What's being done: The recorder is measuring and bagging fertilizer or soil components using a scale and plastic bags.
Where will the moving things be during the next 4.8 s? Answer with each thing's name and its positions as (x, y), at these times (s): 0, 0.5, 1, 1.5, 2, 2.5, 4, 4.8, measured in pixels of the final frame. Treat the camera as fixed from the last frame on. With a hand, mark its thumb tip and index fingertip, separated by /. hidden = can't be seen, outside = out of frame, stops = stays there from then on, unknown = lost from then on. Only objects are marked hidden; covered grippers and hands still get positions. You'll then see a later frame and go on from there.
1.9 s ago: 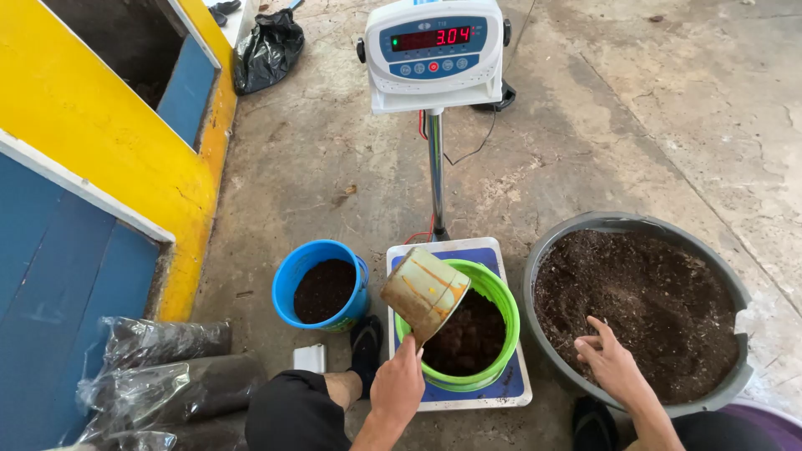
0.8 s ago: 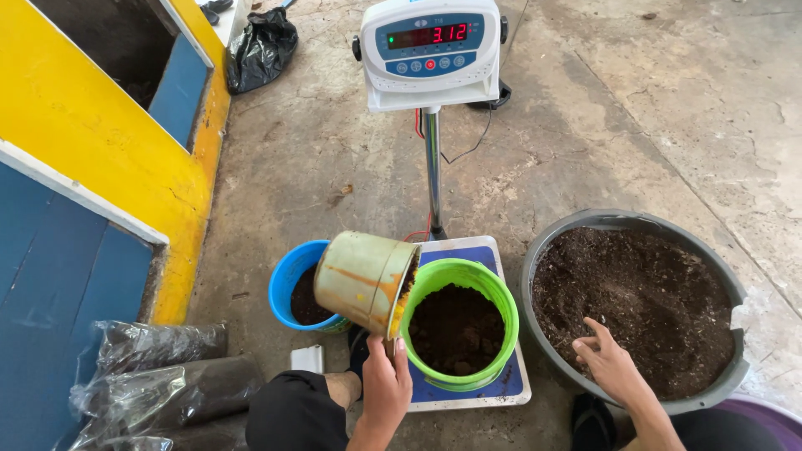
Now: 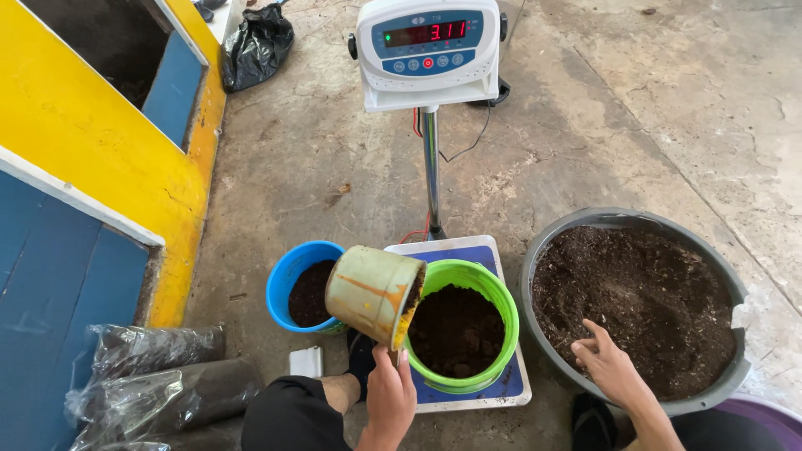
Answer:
stained pale green plastic dipper: (375, 296) (409, 297) (371, 291) (409, 295) (396, 298) (370, 289) (587, 207) outside
left hand: (405, 352)/(392, 340) (418, 355)/(404, 340) (392, 344)/(385, 336) (409, 359)/(399, 348) (407, 349)/(398, 335) (397, 345)/(392, 338) (588, 294)/(575, 254) outside
right hand: (574, 341)/(588, 322) (575, 342)/(587, 322) (574, 344)/(586, 322) (572, 344)/(584, 325) (571, 343)/(582, 321) (570, 343)/(581, 322) (555, 366)/(566, 343) outside

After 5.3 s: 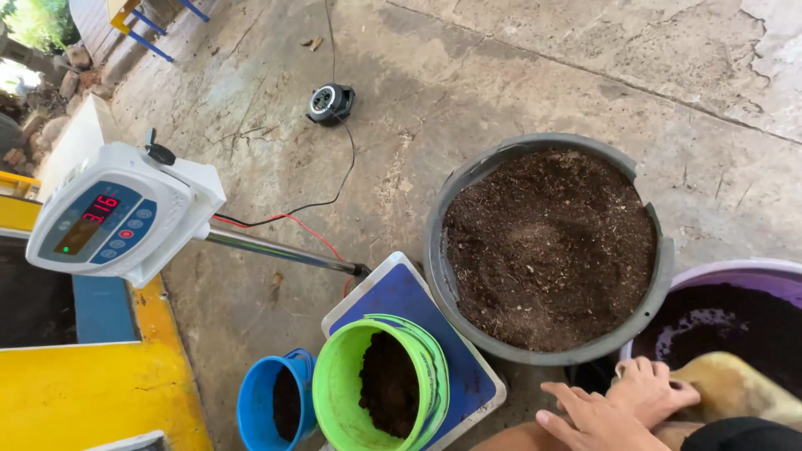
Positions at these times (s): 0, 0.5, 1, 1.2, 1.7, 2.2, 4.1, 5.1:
stained pale green plastic dipper: (734, 391) (674, 368) (686, 396) (634, 332) (359, 403) outside hidden hidden
green plastic bucket: (380, 383) (380, 383) (380, 383) (380, 383) (380, 383) (380, 383) (452, 322) (433, 375)
left hand: (667, 445)/(678, 426) (624, 386)/(634, 368) (653, 379)/(654, 355) (627, 372)/(623, 347) (440, 418)/(449, 398) outside outside outside
right hand: (549, 428)/(544, 390) (536, 410)/(533, 373) (544, 402)/(541, 371) (524, 381)/(520, 350) (500, 391)/(492, 354) (412, 414)/(410, 381) (487, 364)/(511, 347) (478, 404)/(498, 381)

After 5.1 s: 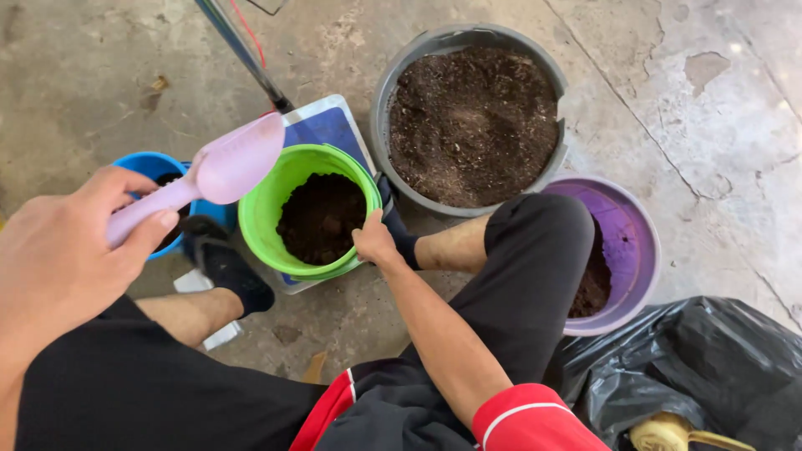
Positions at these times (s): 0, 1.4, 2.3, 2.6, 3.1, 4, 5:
green plastic bucket: (309, 212) (324, 211) (320, 215) (321, 207) (324, 206) (323, 212) (324, 200)
small lilac plastic scoop: (215, 173) (332, 217) (347, 226) (356, 221) (353, 218) (349, 215) (356, 208)
left hand: (175, 214)/(153, 194) (338, 204)/(334, 205) (336, 208)/(334, 212) (332, 214)/(327, 216) (330, 220)/(329, 219) (321, 217)/(323, 207) (335, 210)/(333, 206)
right hand: (358, 231)/(378, 218) (383, 216)/(393, 203) (381, 222)/(391, 198) (378, 214)/(385, 192) (376, 232)/(390, 210) (371, 233)/(384, 187) (363, 235)/(387, 181)

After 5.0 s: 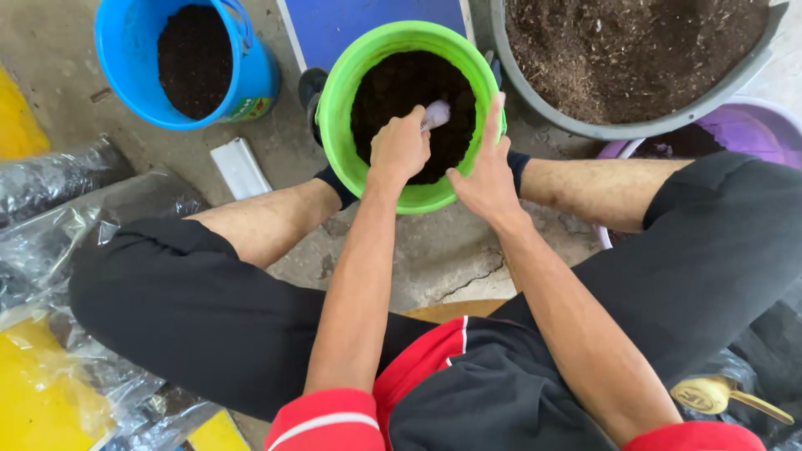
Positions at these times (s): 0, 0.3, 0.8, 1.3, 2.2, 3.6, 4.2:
small lilac plastic scoop: (435, 115) (427, 93) (411, 92) (409, 98) (432, 84) (436, 121) (438, 121)
left hand: (422, 131)/(419, 124) (401, 106)/(403, 106) (389, 107)/(390, 105) (394, 118)/(395, 111) (408, 97)/(408, 93) (413, 129)/(414, 124) (423, 149)/(426, 137)
right hand: (456, 174)/(515, 106) (485, 156)/(517, 89) (452, 184)/(504, 130) (459, 163)/(496, 97) (477, 153)/(508, 98) (481, 158)/(512, 104) (472, 154)/(513, 108)

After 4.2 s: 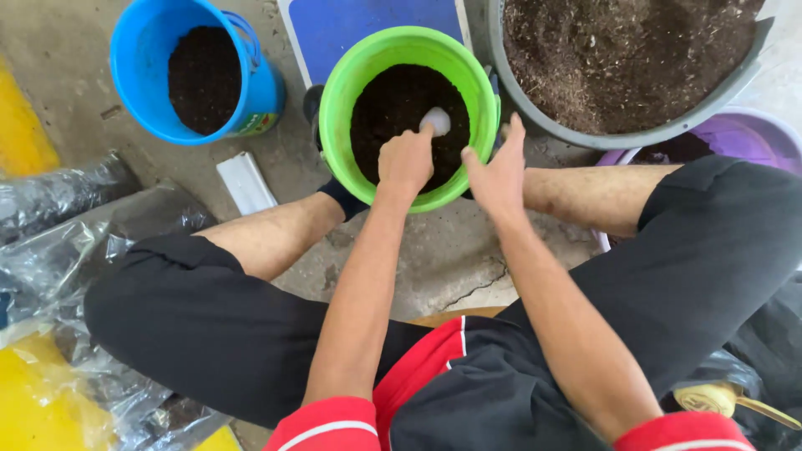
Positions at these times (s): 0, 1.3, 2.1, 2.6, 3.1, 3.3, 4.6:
green plastic bucket: (409, 119) (406, 110) (420, 106) (413, 112) (404, 113) (402, 126) (411, 121)
small lilac plastic scoop: (435, 123) (436, 107) (432, 92) (428, 102) (428, 113) (427, 142) (432, 144)
left hand: (420, 150)/(422, 138) (414, 122)/(416, 112) (407, 110)/(409, 103) (404, 122)/(405, 118) (400, 129)/(399, 124) (410, 151)/(414, 145) (413, 138)/(414, 132)
right hand: (467, 156)/(507, 112) (459, 157)/(496, 115) (482, 138)/(512, 83) (479, 147)/(517, 98) (463, 159)/(517, 113) (441, 185)/(485, 146) (453, 162)/(500, 119)

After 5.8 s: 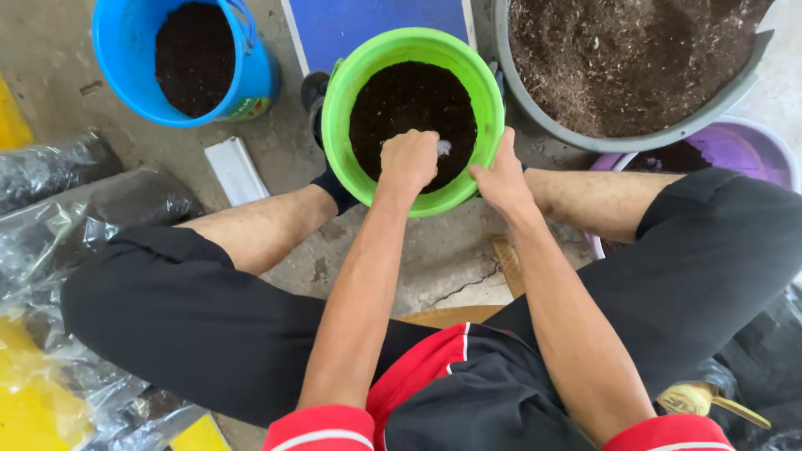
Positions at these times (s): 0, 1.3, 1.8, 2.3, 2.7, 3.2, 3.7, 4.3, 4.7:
green plastic bucket: (414, 121) (412, 111) (406, 113) (396, 116) (402, 108) (398, 113) (402, 94) (410, 116) (423, 106)
small lilac plastic scoop: (442, 148) (413, 151) (402, 65) (393, 79) (387, 88) (387, 124) (403, 53) (388, 133) (402, 118)
left hand: (425, 156)/(429, 149) (388, 154)/(387, 146) (386, 71)/(384, 76) (368, 85)/(362, 85) (359, 92)/(350, 95) (369, 134)/(365, 134) (387, 67)/(373, 71) (353, 140)/(340, 135) (374, 146)/(369, 142)
right hand: (476, 159)/(496, 123) (472, 153)/(493, 123) (469, 154)/(493, 114) (463, 154)/(481, 126) (473, 146)/(489, 126) (469, 151)/(486, 121) (425, 187)/(497, 148) (481, 145)/(507, 64) (466, 168)/(532, 123)

